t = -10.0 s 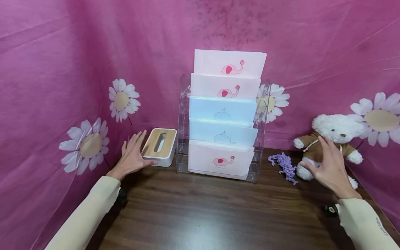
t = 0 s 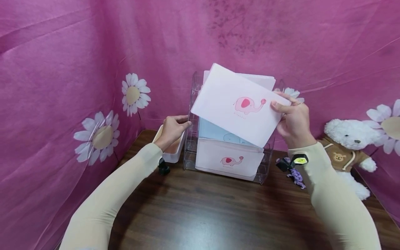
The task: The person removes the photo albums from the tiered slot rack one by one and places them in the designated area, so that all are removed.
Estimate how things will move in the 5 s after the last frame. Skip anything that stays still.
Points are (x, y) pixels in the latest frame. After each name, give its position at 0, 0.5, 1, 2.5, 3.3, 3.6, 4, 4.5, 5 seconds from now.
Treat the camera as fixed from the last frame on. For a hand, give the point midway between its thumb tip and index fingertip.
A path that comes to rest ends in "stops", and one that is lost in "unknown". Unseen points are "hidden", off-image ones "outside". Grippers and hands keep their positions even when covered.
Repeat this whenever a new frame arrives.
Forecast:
pink elephant photo album: (240, 105) (227, 141) (213, 166) (194, 195) (189, 193) stops
right hand: (277, 96) (261, 129) (242, 151) (217, 179) (214, 179) (214, 179) (212, 180) (214, 177) (220, 165)

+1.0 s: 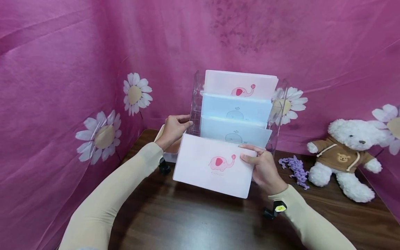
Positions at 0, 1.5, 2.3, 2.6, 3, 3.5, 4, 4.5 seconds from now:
pink elephant photo album: (214, 166) (195, 195) (191, 193) stops
right hand: (243, 151) (219, 179) (216, 179) (216, 179) (214, 180) (215, 177) (221, 165) (245, 124)

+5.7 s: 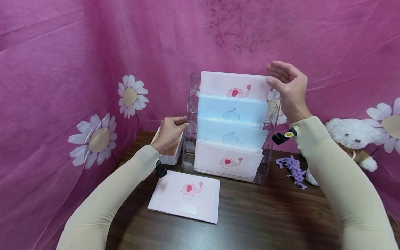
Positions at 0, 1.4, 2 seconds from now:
right hand: (275, 68) (271, 68) (262, 75)

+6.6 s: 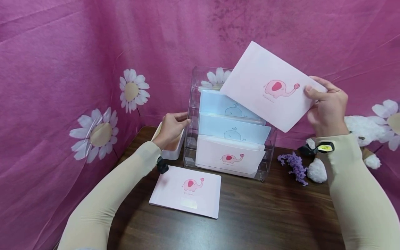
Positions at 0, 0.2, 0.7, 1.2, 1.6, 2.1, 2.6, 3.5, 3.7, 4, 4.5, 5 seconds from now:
pink elephant photo album: (273, 86) (270, 94) (261, 119) (257, 142) (255, 162) (251, 184) (253, 196) (256, 202) stops
right hand: (314, 79) (312, 86) (301, 110) (295, 132) (290, 150) (281, 169) (280, 180) (276, 186) (275, 186) (276, 186) (274, 185) (278, 181)

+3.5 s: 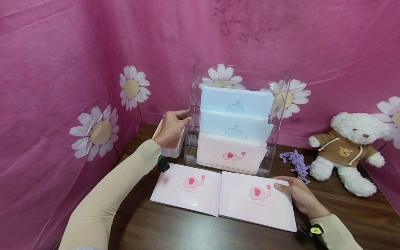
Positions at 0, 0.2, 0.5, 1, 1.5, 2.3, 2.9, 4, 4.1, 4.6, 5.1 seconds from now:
right hand: (278, 184) (276, 184) (277, 184) (275, 183) (280, 179) (313, 150) (335, 106) (260, 84) (259, 85) (259, 90) (256, 92)

